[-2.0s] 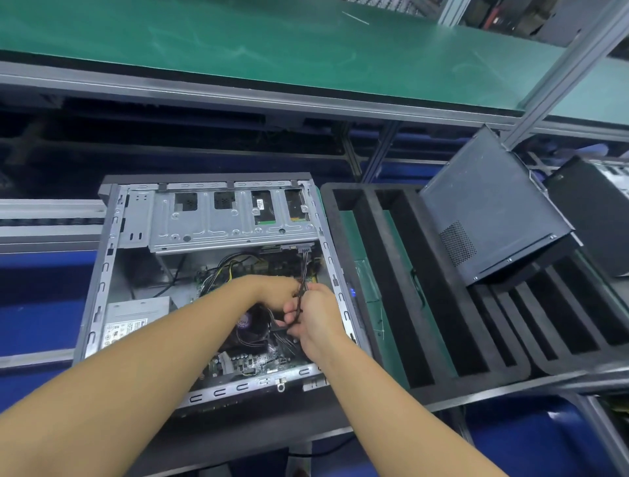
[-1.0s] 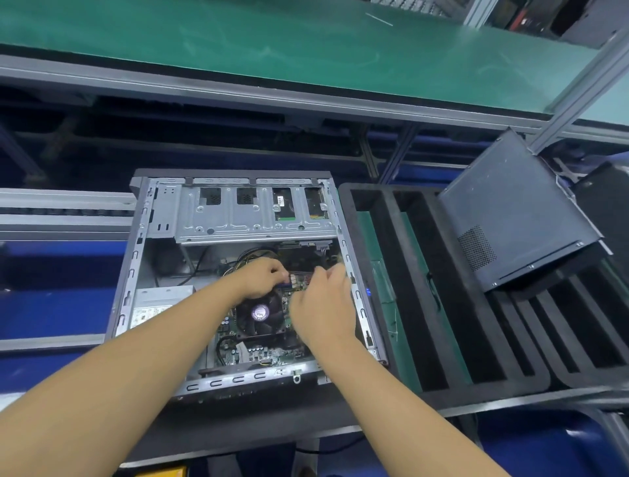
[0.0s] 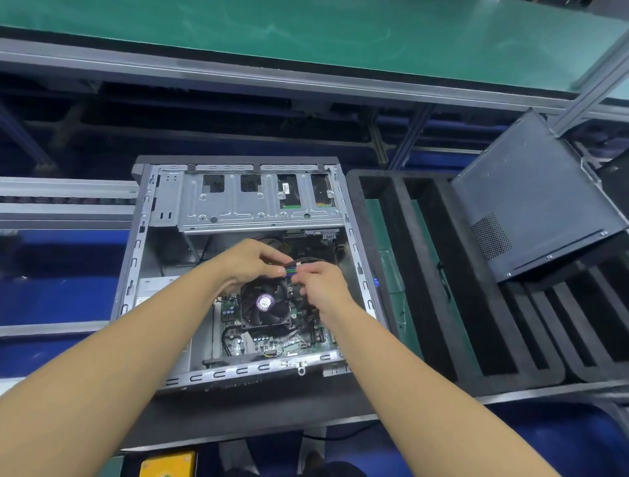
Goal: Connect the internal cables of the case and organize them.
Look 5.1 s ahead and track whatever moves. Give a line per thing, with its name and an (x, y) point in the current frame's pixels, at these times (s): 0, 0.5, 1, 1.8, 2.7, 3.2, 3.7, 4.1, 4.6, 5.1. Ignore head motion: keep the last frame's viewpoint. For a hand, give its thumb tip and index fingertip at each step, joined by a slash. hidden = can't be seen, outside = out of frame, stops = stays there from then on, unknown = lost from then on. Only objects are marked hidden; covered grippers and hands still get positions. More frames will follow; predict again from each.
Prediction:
black drive power cable bundle: (293, 268) (281, 254) (274, 250) (272, 246) (273, 247) (271, 247) (272, 245) (275, 246) (292, 252) hidden
left hand: (282, 276)/(291, 264) (264, 271)/(271, 257) (252, 249)/(244, 257) (244, 257)/(249, 267) (268, 257)/(258, 256) (261, 255)/(253, 254) (265, 251)/(257, 259) (270, 262)/(260, 255) (282, 258)/(292, 247) (344, 228)/(350, 235)
right hand: (298, 277)/(294, 271) (286, 268)/(289, 264) (299, 263)/(290, 256) (293, 256)/(282, 252) (295, 252)/(286, 251) (280, 244)/(280, 246) (291, 264)/(279, 240) (296, 286)/(284, 257) (297, 291)/(297, 271) (361, 242)/(353, 249)

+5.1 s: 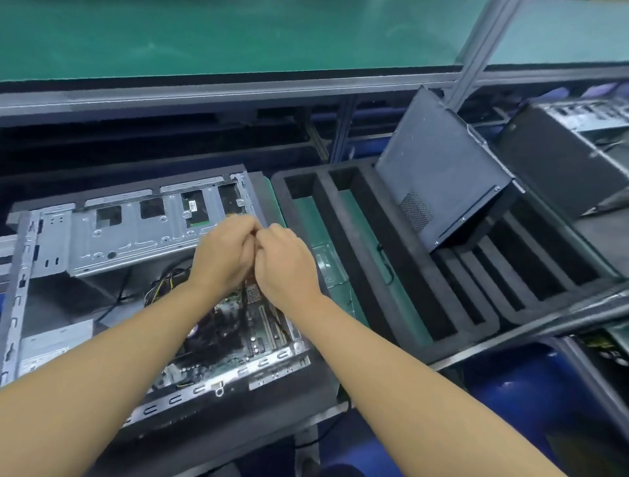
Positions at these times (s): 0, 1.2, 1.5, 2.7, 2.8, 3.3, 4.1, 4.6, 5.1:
black SATA data cable with white label: (385, 264) (383, 262) (382, 232) (201, 240) (196, 242) (182, 268) (206, 300) (212, 301) (227, 286)
left hand: (245, 235)/(256, 241) (352, 259)/(359, 260) (348, 247)/(354, 247) (183, 201)/(193, 190) (177, 206)/(185, 195) (162, 225)/(170, 219) (213, 257)/(227, 258) (221, 262)/(237, 263) (218, 286)/(241, 286)
right hand: (266, 245)/(260, 254) (382, 277)/(386, 277) (388, 243)/(384, 239) (200, 248)/(208, 266) (197, 254)/(206, 267) (192, 289)/(189, 277) (200, 333)/(207, 331) (208, 337)/(211, 327) (190, 339)/(209, 343)

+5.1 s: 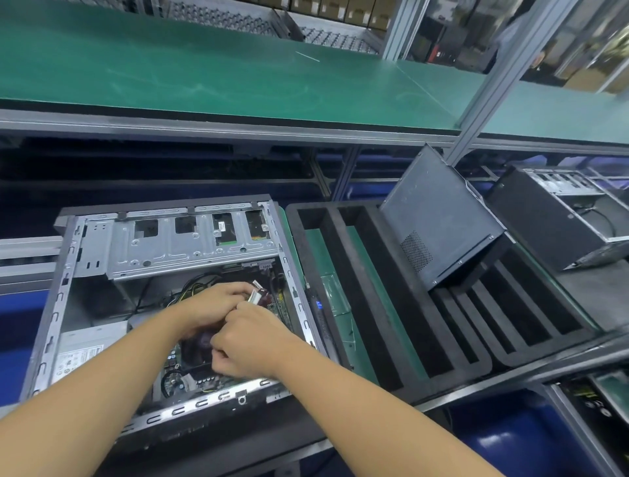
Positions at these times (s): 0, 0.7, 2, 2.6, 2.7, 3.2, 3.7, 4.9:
black SATA data cable with white label: (250, 303) (237, 287) (257, 297) (258, 291) (258, 292) (254, 299) (249, 297) (256, 302)
left hand: (240, 302)/(262, 304) (245, 277)/(239, 292) (258, 278)/(262, 274) (256, 287)/(258, 278) (256, 287)/(259, 280) (240, 308)/(241, 269) (243, 290)/(260, 284) (248, 287)/(262, 280)
right hand: (215, 349)/(230, 355) (224, 319)/(227, 320) (260, 290)/(252, 298) (262, 286)/(252, 294) (260, 287)/(251, 294) (267, 297)/(252, 302) (267, 298)/(254, 301) (266, 310)/(262, 310)

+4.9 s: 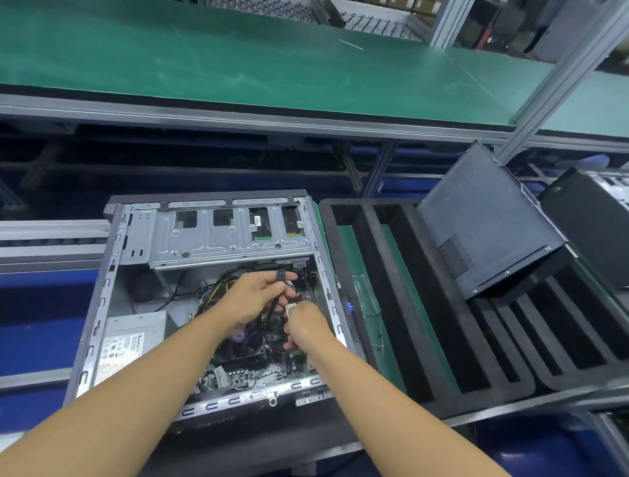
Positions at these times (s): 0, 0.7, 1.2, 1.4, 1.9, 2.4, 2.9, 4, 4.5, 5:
left hand: (281, 285)/(295, 279) (287, 275)/(297, 283) (293, 270)/(302, 274) (289, 276)/(300, 279) (292, 276)/(297, 275) (290, 270)/(288, 266) (290, 273)/(289, 267) (274, 266)/(287, 280) (277, 309)/(290, 290) (298, 284)/(296, 296)
right hand: (298, 309)/(293, 308) (296, 300)/(298, 293) (297, 307)/(292, 300) (298, 309)/(294, 299) (293, 303)/(287, 308) (292, 303)/(290, 304) (289, 298)/(288, 308) (299, 315)/(297, 313) (291, 324)/(286, 335) (311, 325)/(301, 327)

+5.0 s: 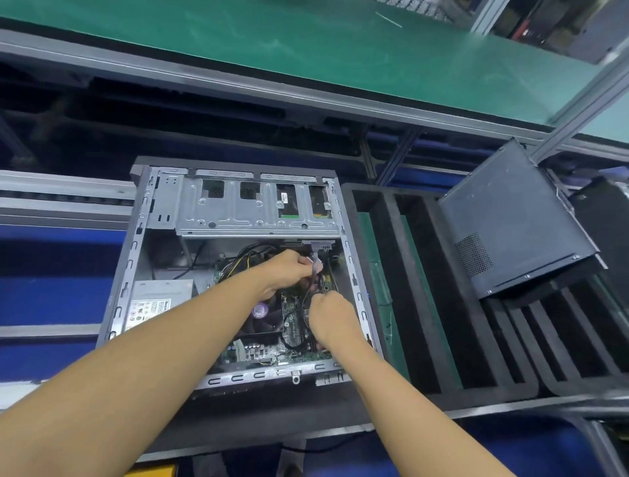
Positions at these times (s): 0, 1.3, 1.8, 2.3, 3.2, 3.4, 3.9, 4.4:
left hand: (321, 267)/(318, 278) (282, 276)/(286, 281) (280, 279)/(285, 281) (278, 282)/(286, 281) (281, 288)/(285, 288) (282, 279)/(290, 277) (302, 283)/(304, 277) (299, 280)/(307, 275)
right hand: (332, 308)/(320, 309) (331, 288)/(319, 287) (335, 285)/(323, 289) (330, 283)/(322, 281) (317, 279)/(312, 284) (324, 271)/(316, 282) (317, 283)/(309, 281) (322, 286)/(313, 280)

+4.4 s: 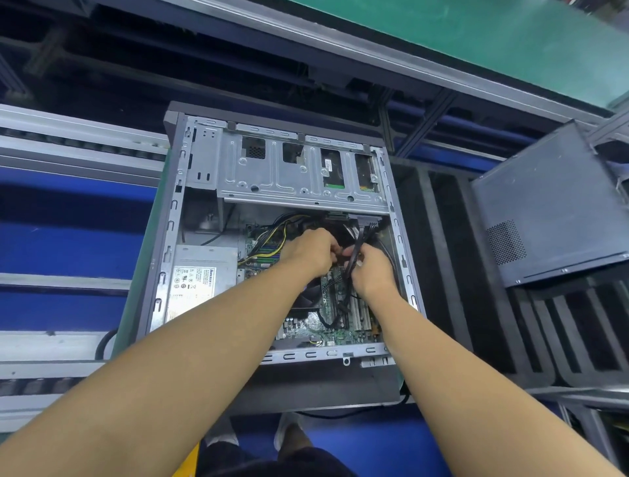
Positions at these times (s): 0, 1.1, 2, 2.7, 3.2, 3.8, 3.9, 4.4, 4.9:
black SATA data cable with white label: (353, 260) (350, 260) (356, 260) (344, 277) (330, 281) (339, 281) (339, 279) (348, 269) (352, 274)
left hand: (335, 255)/(343, 251) (311, 256)/(318, 251) (327, 249)/(341, 243) (344, 266)/(346, 262) (354, 275)/(336, 272) (362, 283)/(348, 277) (359, 280)/(354, 279) (349, 261)/(341, 264) (343, 262)/(342, 270)
right hand: (358, 264)/(348, 256) (364, 264)/(354, 264) (368, 261)/(364, 253) (363, 295)/(348, 299) (359, 306)/(355, 307) (370, 305)/(353, 294) (367, 304)/(357, 292) (363, 290)/(360, 287) (362, 292)/(360, 286)

